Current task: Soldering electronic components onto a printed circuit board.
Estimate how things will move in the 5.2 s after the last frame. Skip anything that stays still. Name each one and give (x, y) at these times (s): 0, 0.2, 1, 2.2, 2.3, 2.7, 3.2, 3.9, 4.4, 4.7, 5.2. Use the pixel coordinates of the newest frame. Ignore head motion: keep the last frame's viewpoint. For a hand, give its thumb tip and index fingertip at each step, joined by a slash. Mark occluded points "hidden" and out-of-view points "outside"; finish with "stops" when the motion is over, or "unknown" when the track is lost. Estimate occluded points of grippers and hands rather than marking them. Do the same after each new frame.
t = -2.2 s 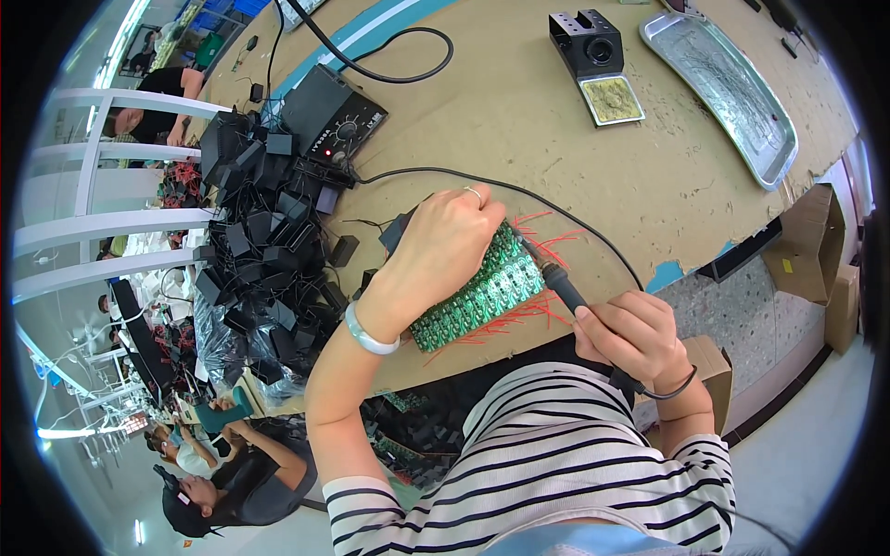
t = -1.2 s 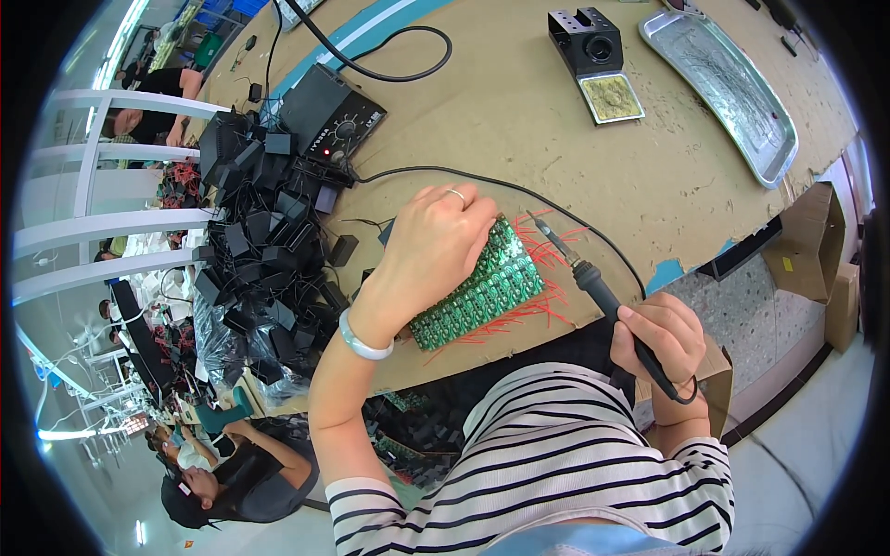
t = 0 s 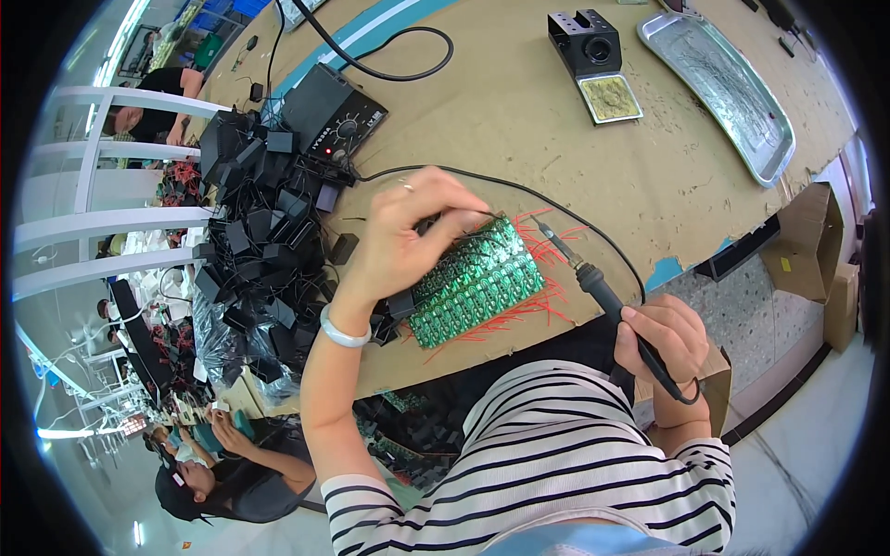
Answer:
soldering iron: (602, 293) (597, 302) (590, 311) (614, 299) (605, 301) (608, 315) (583, 338) (513, 365) (505, 365) (510, 368) (522, 358)
black plastic battery holder with wires: hidden hidden hidden hidden hidden (336, 191) (334, 257) hidden hidden hidden hidden
left hand: (470, 219)/(472, 210) (490, 242)/(497, 232) (499, 246)/(501, 236) (356, 225)/(352, 241) (362, 214)/(353, 240) (386, 197)/(374, 204) (326, 222)/(324, 207) (422, 339)/(422, 322) (429, 334)/(426, 322) stops
right hand: (621, 317)/(624, 311) (617, 324)/(622, 318) (605, 329)/(609, 324) (636, 320)/(640, 317) (628, 321)/(632, 319) (627, 339)/(634, 335) (609, 355)/(613, 352) (535, 375)/(529, 374) (529, 376)/(518, 376) (535, 379)/(523, 381) (546, 373)/(538, 373)

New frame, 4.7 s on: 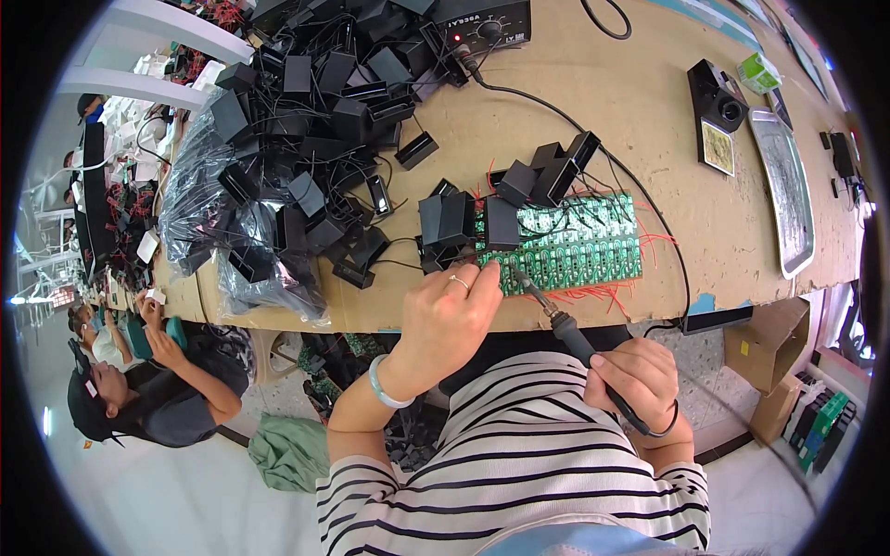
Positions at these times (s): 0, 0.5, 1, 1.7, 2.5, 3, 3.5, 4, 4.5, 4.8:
soldering iron: (578, 343) (598, 337) (602, 335) (597, 353) (579, 359) (573, 367) (578, 365) (576, 363) (594, 357) (598, 354)
left hand: (487, 283)/(493, 267) (487, 285)/(491, 265) (482, 282)/(490, 263) (421, 310)/(427, 270) (493, 299)/(496, 291) stops
right hand: (595, 362)/(598, 360) (610, 358)/(620, 355) (613, 358)/(625, 355) (609, 373)/(618, 369) (591, 378)/(599, 373) (587, 386)/(588, 385) (590, 383)/(596, 380) (588, 382)/(594, 378) (608, 379)/(613, 375) (610, 376)/(617, 372)

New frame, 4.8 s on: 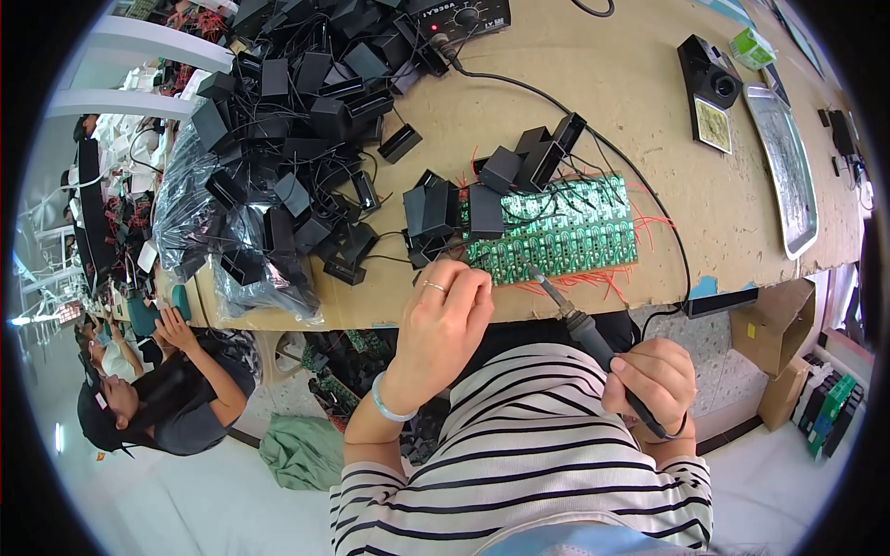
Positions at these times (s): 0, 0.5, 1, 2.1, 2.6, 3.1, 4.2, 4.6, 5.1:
soldering iron: (594, 343) (602, 335) (602, 334) (588, 336) (601, 329) (608, 331) (584, 349) (575, 356) (606, 352)
black plastic battery holder with wires: (345, 271) (345, 271) hidden (406, 252) (403, 250) hidden (427, 248) stops
left hand: (482, 291)/(482, 284) (366, 267)/(341, 261) (427, 273)/(433, 261) (485, 268)/(491, 254) (478, 269)/(488, 254) (424, 201)/(408, 187) (492, 282)/(495, 275) stops
right hand: (608, 366)/(614, 362) (617, 358)/(624, 357) (614, 354)/(624, 352) (601, 357)/(607, 352) (614, 352)/(621, 348) (618, 354)/(628, 352) (598, 369)/(605, 364) (592, 377)/(594, 378) (618, 378)/(625, 376)

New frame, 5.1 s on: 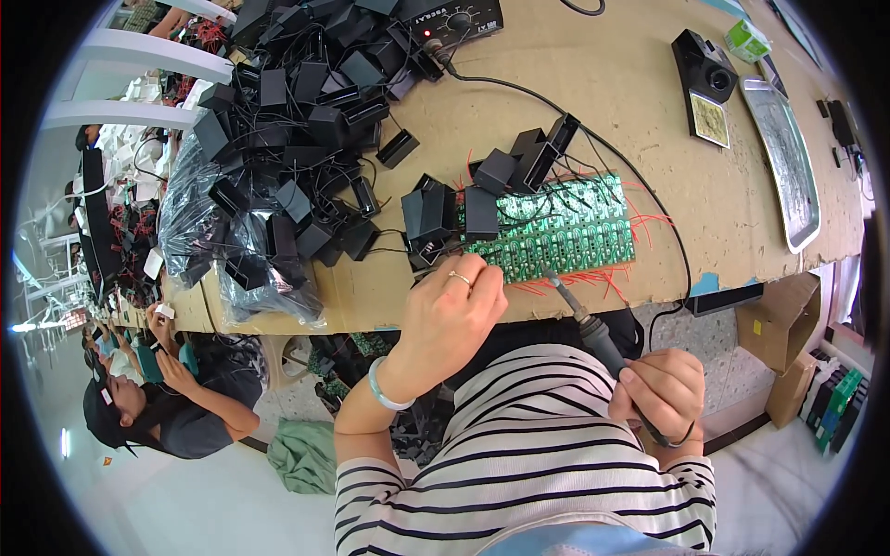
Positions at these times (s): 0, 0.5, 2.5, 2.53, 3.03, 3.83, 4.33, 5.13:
soldering iron: (605, 350) (612, 344) (580, 328) (580, 328) (577, 330) (629, 332) (622, 335) (593, 346)
left hand: (490, 282)/(493, 280) (463, 268)/(458, 258) (508, 249)/(499, 250) (508, 248)/(499, 249) (506, 249)/(500, 253) (510, 257)/(499, 250) (460, 278)/(474, 259) (490, 287)/(511, 270)
right hand: (618, 376)/(623, 374) (627, 370)/(634, 369) (593, 354)/(599, 348) (592, 355)/(599, 348) (593, 361)/(591, 352) (634, 360)/(646, 356) (629, 363)/(640, 357) (605, 365)/(613, 360)

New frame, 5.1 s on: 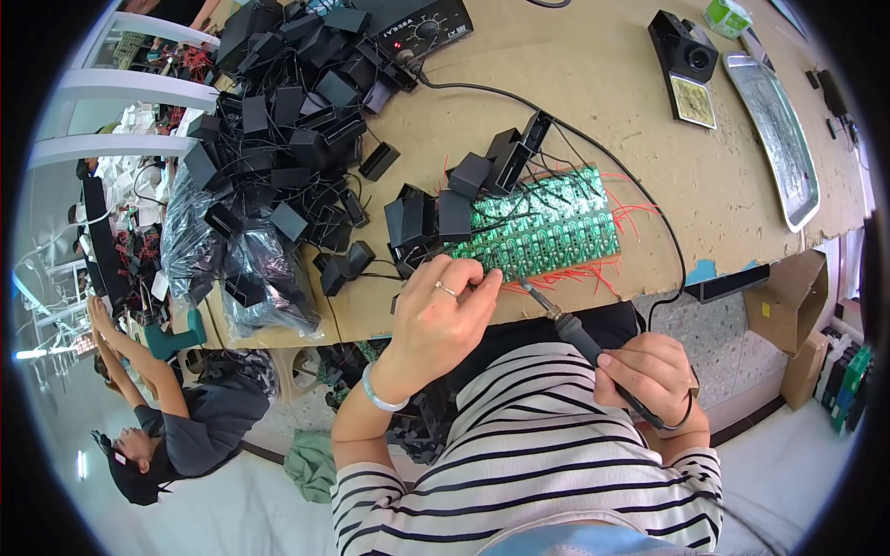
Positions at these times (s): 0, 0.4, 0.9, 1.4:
soldering iron: (584, 343) (575, 348) (608, 348) (614, 347)
left hand: (478, 291)/(496, 273) (482, 295)/(495, 274) (481, 293)/(495, 274) (457, 295)/(481, 265)
right hand: (598, 361)/(604, 357) (590, 374)/(593, 374) (621, 373)/(628, 371) (625, 374)/(633, 372)

